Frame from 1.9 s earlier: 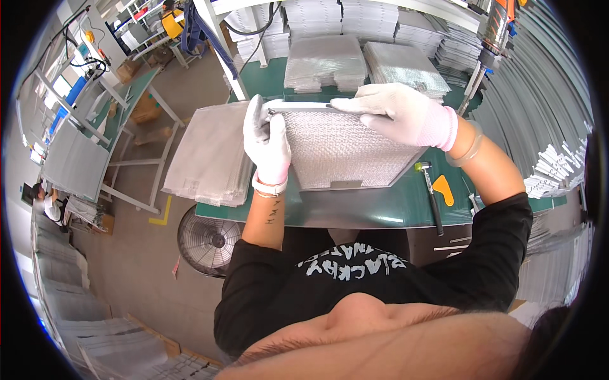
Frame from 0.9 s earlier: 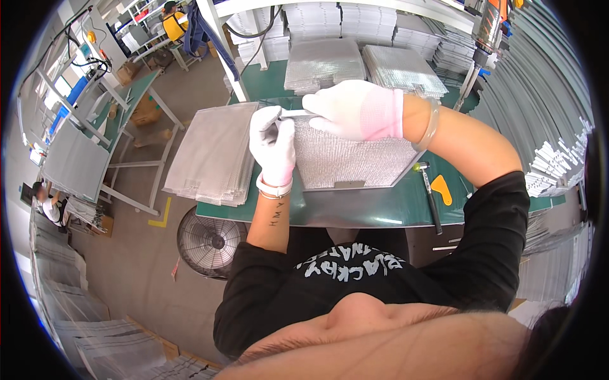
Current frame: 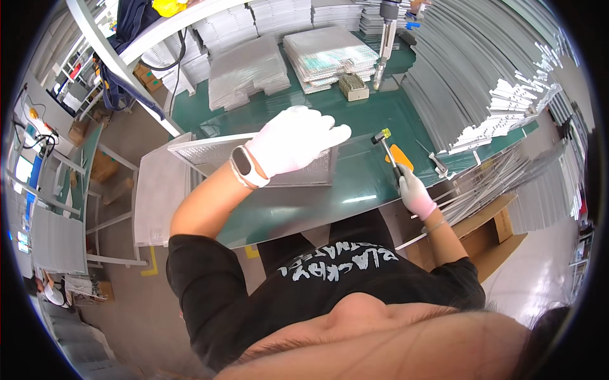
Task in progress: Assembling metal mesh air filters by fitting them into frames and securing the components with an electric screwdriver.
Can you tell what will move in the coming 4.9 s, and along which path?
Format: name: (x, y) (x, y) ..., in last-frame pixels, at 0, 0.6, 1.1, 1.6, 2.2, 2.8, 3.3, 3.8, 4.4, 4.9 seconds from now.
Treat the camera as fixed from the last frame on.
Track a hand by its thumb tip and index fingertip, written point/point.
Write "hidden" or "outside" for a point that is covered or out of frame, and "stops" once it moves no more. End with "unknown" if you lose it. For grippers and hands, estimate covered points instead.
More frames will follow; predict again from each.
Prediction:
framed metal mesh filter: (262, 161) (261, 154) (263, 153) (264, 152) (292, 138) (292, 134) (283, 131) (283, 137) (277, 199) (332, 225)
small mallet with yellow-green head: (392, 160) (482, 82) (388, 130) (388, 149) (381, 167) stops
orange electric screwdriver with screw feeder: (388, 19) (388, 19) (388, 19) (388, 19) (369, 37) (359, 48) (371, 62) (366, 44) (364, 35) (371, 74)
left hand: (326, 145)/(338, 130) (340, 128)/(321, 87) (339, 131)/(322, 89) (346, 134)/(331, 93) (371, 135)/(366, 128) (374, 139)/(373, 127) (378, 138)/(374, 128) (362, 142)/(363, 130) (280, 273)/(285, 264) (324, 216)/(309, 217)
right hand: (398, 181)/(399, 165) (459, 142)/(462, 92) (417, 166)/(404, 128) (407, 172)/(394, 146) outside outside (410, 8)/outside outside outside (425, 7)/outside

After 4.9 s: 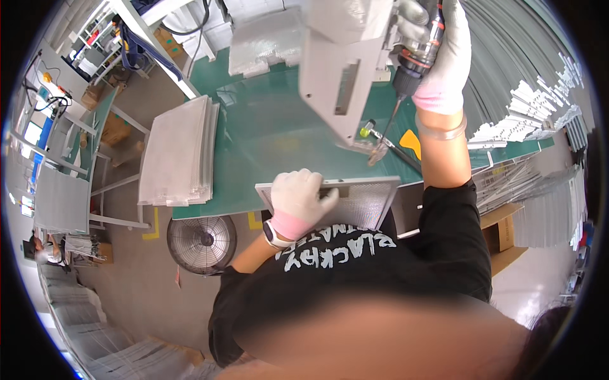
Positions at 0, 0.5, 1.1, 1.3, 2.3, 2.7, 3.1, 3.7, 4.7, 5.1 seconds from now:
framed metal mesh filter: (338, 201) (349, 215) (349, 216) (351, 216) (316, 169) (313, 170) (313, 170) (314, 169) (311, 172) (315, 169)
small mallet with yellow-green head: (393, 149) (393, 149) (393, 149) (393, 149) (393, 149) (393, 149) (392, 139) (363, 120) (291, 126) (353, 139)
orange electric screwdriver with screw feeder: (395, 49) (359, 93) (361, 113) (364, 116) (437, 27) (420, 43) stops
left hand: (332, 189)/(316, 188) (337, 205)/(326, 199) (345, 209)/(344, 190) (347, 209)/(348, 190) (285, 105)/(277, 95) (241, 195)/(237, 185) (268, 233)/(267, 223) (280, 233)/(283, 222) (273, 236)/(268, 222) (283, 206)/(290, 190)
right hand: outside (402, 59)/(364, 71) (384, 107)/(339, 66) (389, 117)/(338, 76) outside (438, 116)/(445, 102) (405, 155)/(405, 139) (371, 131)/(364, 112) (307, 143)/(294, 125) (367, 158)/(360, 139)

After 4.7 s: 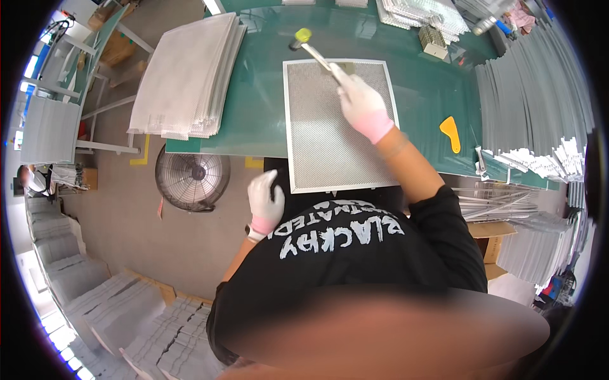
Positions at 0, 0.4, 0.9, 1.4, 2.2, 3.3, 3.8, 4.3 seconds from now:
framed metal mesh filter: (341, 126) (346, 124) (375, 95) (375, 96) (374, 97) (354, 72) (356, 60) (354, 66)
small mallet with yellow-green head: (329, 68) (398, 105) (373, 167) (368, 169) (447, 163) (473, 120) hidden (492, 134)
left hand: (279, 188)/(277, 171) (300, 157)/(313, 142) (327, 153)/(346, 110) (328, 152)/(346, 112) (328, 150)/(344, 115) (402, 75)/(413, 48) (460, 101)/(456, 64) (454, 107)/(450, 77)
right hand: (344, 93)/(334, 69) (407, 131)/(407, 108) (397, 184)/(385, 166) (393, 190)/(380, 171) (448, 188)/(453, 165) (468, 158)/(478, 132) (559, 182)/(580, 163) (493, 163)/(498, 136)

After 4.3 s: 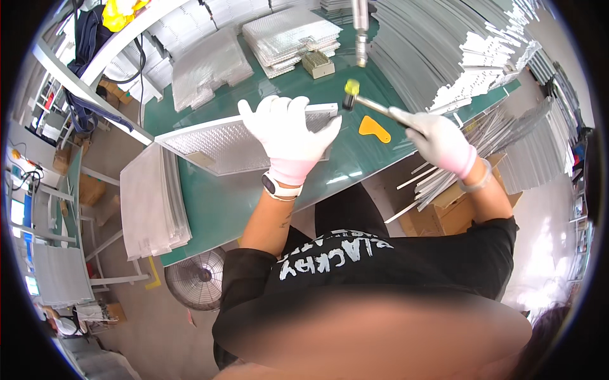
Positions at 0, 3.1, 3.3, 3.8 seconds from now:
small mallet with yellow-green head: (385, 111) (339, 130) stops
left hand: (335, 119)/(310, 102) (169, 226)/(158, 226) (170, 217)/(149, 222) (131, 218)/(121, 217)

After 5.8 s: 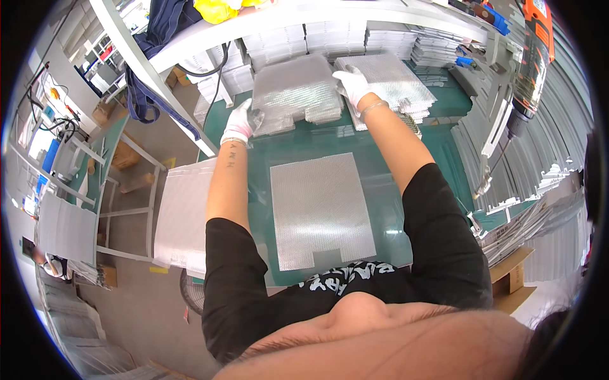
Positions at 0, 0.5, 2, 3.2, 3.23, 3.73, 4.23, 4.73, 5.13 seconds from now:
notched metal mesh sheet: (295, 87) (282, 85) (305, 200) (316, 211) (315, 210) (327, 203) (325, 201) (325, 201) hidden
notched metal mesh sheet: (388, 82) (388, 82) (388, 82) (388, 82) (388, 82) (384, 83) (382, 133) (347, 206) (336, 211)
left hand: (252, 101)/(251, 97) (239, 100)/(235, 95) (280, 239)/(252, 218) (290, 242)/(271, 223) (291, 243)/(271, 223) (295, 233)/(285, 206) (341, 235)/(339, 211) (297, 235)/(264, 212) (306, 241)/(284, 218)
right hand: (336, 70)/(343, 59) (322, 81)/(317, 64) (365, 243)/(366, 206) (361, 238)/(365, 215) (361, 238)/(365, 215) (370, 98)/(387, 94) (375, 175)/(415, 138) (376, 225)/(388, 186) (367, 228)/(377, 198)

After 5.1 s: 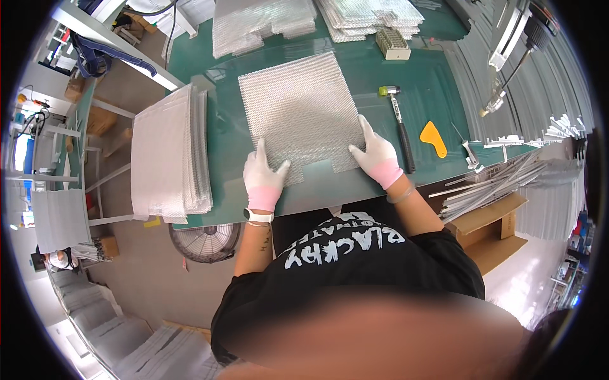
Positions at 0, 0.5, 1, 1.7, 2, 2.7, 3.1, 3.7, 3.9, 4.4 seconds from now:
notched metal mesh sheet: (300, 116) (303, 115) (312, 130) (322, 157) (322, 171) (320, 177) (339, 201) (347, 189) stops
olive-grey plastic latch: hidden hidden (391, 50) (343, 213) (337, 209) (332, 211) (339, 211) (370, 210) (368, 210) (362, 217)
left hand: (287, 163)/(261, 140) (287, 162)/(262, 139) (287, 172)/(276, 142) (308, 202)/(317, 202) (315, 213)/(322, 210) (321, 216)/(329, 210) (344, 211)/(347, 189) (363, 202)/(366, 174) unknown
right hand: (353, 148)/(363, 115) (352, 147)/(359, 122) (397, 55)/(397, 42) (346, 216)/(340, 212) (341, 207)/(335, 207) (352, 198)/(349, 207) (342, 211)/(332, 217) (372, 199)/(366, 202) (366, 201)/(360, 204) (370, 198)/(367, 192)

